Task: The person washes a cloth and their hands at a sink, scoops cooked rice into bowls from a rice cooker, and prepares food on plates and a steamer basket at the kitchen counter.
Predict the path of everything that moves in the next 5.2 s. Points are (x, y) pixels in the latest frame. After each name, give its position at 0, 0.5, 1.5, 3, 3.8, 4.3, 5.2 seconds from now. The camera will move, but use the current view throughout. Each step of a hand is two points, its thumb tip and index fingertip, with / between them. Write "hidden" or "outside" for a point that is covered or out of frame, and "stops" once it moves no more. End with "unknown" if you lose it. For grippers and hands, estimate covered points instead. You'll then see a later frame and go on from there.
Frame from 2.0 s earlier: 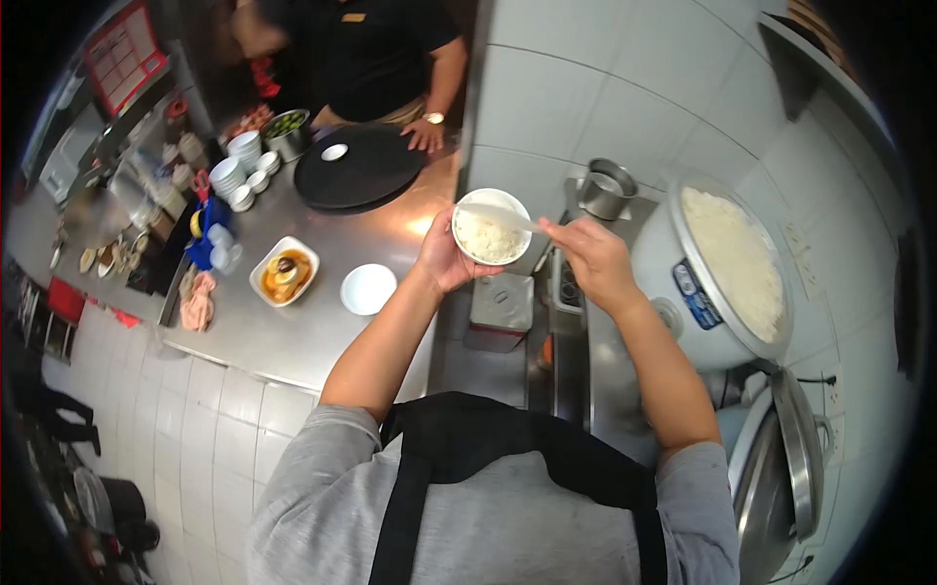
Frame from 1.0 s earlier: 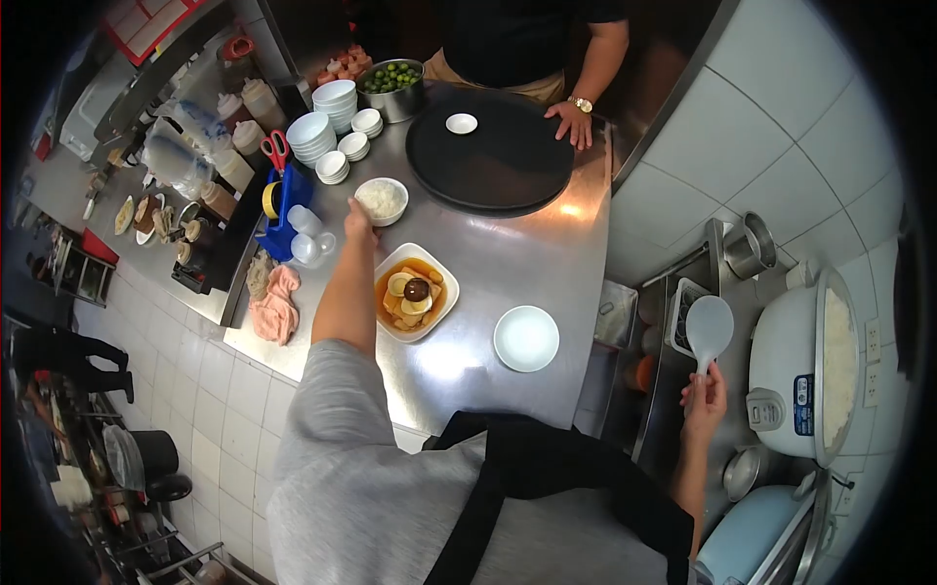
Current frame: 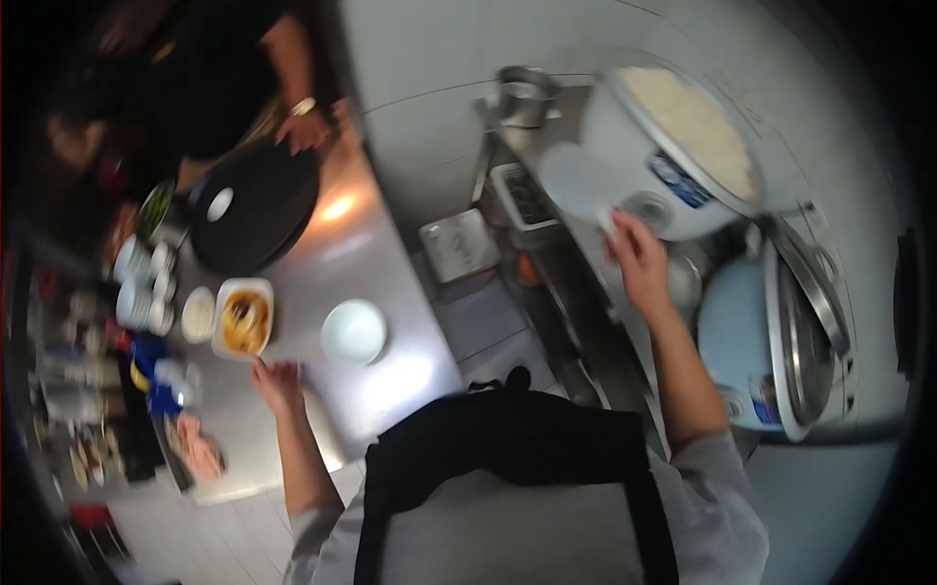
white round rice bowl: (354, 332) (387, 324) (578, 117) (696, 78) (682, 52) (648, 36) (624, 46)
white plastic rice paddle: (580, 187) (727, 101) (699, 153) (714, 80) (717, 73) (698, 71) hidden
left hand: (254, 355)/(261, 357) (386, 339)/(372, 329) (543, 89)/(569, 96) (675, 46)/(699, 66) (666, 31)/(668, 31) (627, 8)/(647, 22) (593, 14)/(614, 26)
right hand: (616, 236)/(610, 218) (745, 105)/(739, 102) (720, 162)/(718, 163) (742, 104)/(733, 87) (723, 104)/(720, 89) (729, 93)/(719, 83) (691, 122)/(695, 125)

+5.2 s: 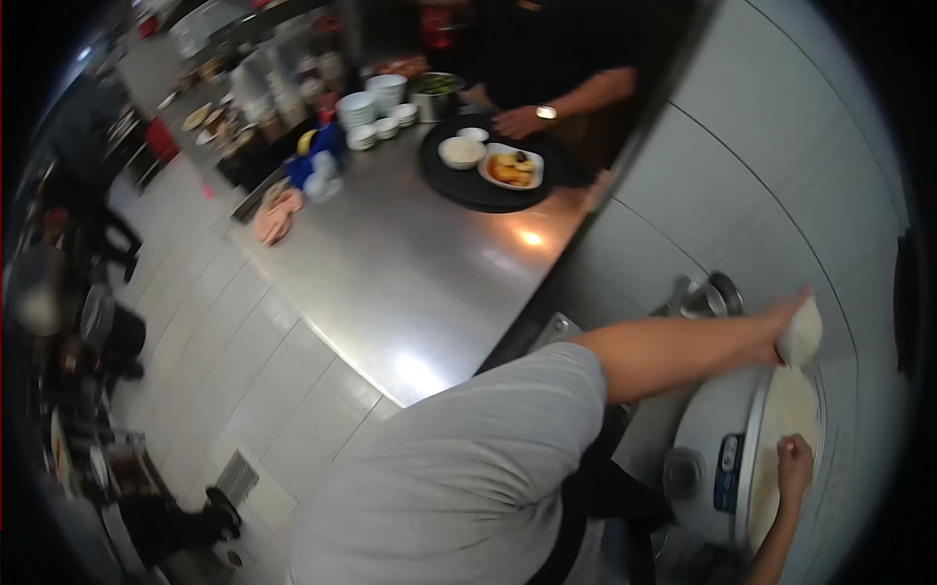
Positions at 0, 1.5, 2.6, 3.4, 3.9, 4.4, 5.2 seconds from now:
white round rice bowl: (799, 332) (810, 388) (636, 292) (425, 129) (438, 130) (453, 127) (475, 122)
white plastic rice paddle: hidden (840, 407) (680, 298) (610, 388) (623, 382) (720, 293) hidden
left hand: (801, 284)/(809, 311) (830, 355)/(833, 385) (622, 239)/(658, 266) (409, 122)/(422, 127) (435, 127)/(438, 128) (399, 154)/(402, 154) (524, 338)/(528, 336)
right hand: (785, 443)/(785, 448) (824, 458)/(833, 438) (709, 352)/(711, 326) (583, 423)/(600, 416) (596, 418)/(614, 409) (731, 313)/(733, 312) unknown

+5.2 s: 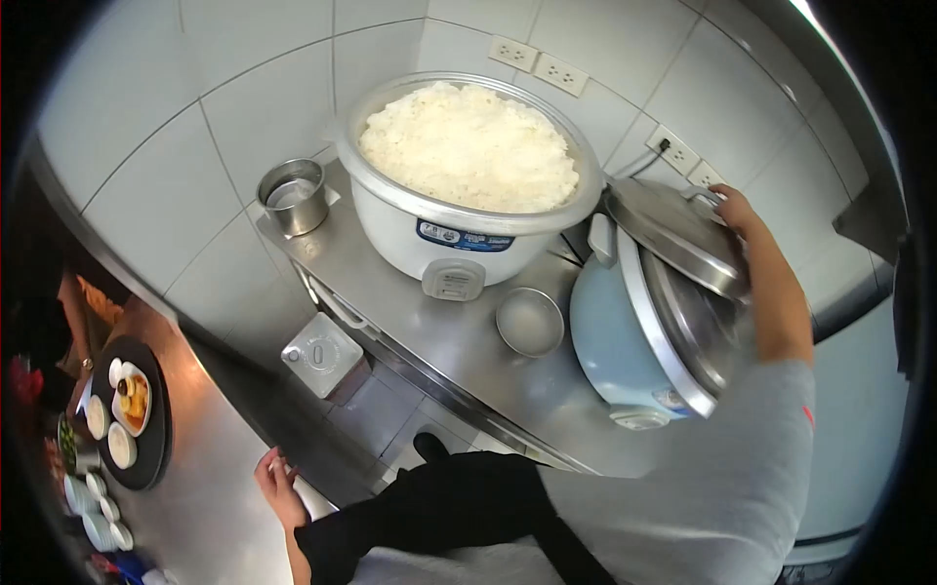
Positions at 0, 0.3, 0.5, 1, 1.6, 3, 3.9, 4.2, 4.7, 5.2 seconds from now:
steel rice cooker lid: (681, 234) (671, 182) (521, 144) (463, 142) hidden hidden (377, 239) stops
left hand: (274, 461)/(275, 452) (301, 437)/(301, 429) (311, 471)/(307, 462) outside outside unknown
right hand: (719, 212)/(711, 189) (717, 139)/(707, 114) (560, 83)/(553, 65) (484, 80)/(479, 65) (237, 508)/(218, 484) unknown

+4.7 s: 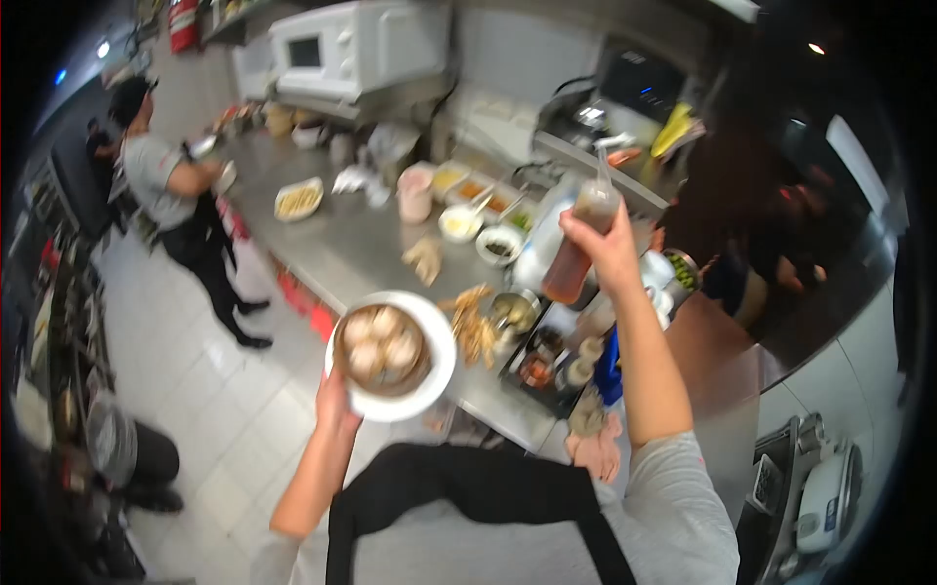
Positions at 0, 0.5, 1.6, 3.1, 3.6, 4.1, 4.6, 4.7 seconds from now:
white plate with bamboo steamer of dumplings: (388, 352) (349, 355) (371, 307) (355, 373) (599, 452) (708, 427) (719, 369) (719, 369)
squeeze bottle of brown sauce: (581, 241) (425, 304) (551, 271) (569, 304) stops
wooden clothespin: hidden hidden hidden (426, 343) (683, 465) (731, 458) (746, 394) (746, 394)
left hand: (344, 354)/(347, 341) (303, 344)/(315, 335) (314, 302)/(332, 291) (307, 364)/(316, 353) (567, 419)/(574, 414) (624, 435)/(623, 428) (604, 431)/(600, 428) (597, 432)/(594, 429)
right hand: (565, 228)/(584, 190) (419, 326)/(400, 296) (532, 246)/(553, 221) (458, 334)/(460, 327) (644, 491)/(642, 469) (711, 456)/(714, 449) (716, 388)/(714, 384) (683, 397)/(678, 404)

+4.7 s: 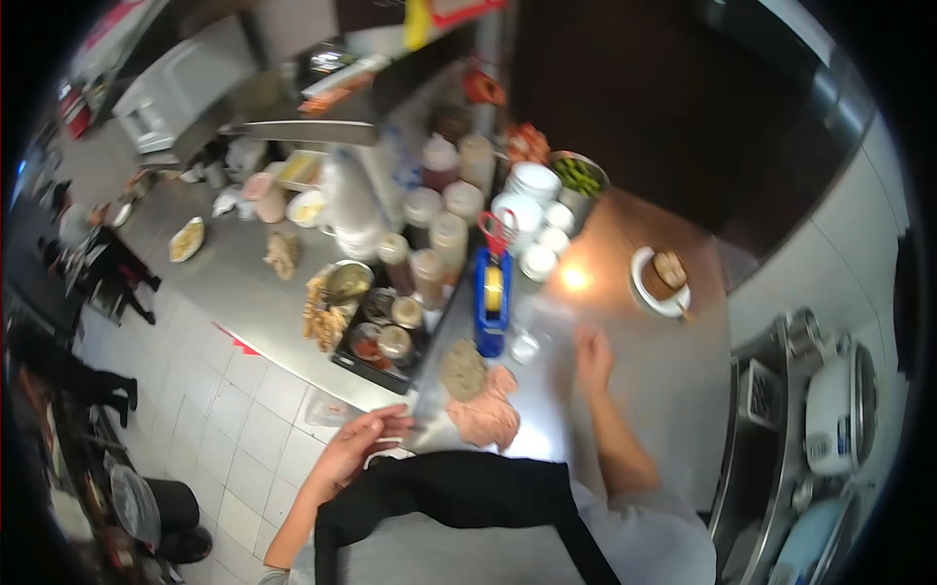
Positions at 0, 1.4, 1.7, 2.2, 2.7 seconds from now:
white paper order slip: hidden outside (159, 146) (197, 193) (219, 195)
left hand: (380, 419)/(403, 409) (208, 295)/(205, 283) (169, 277)/(153, 242) (197, 195)/(193, 186) (225, 201)/(212, 188)
right hand: (583, 334)/(579, 343) outside (165, 171)/(159, 143) (211, 279)/(212, 260) outside

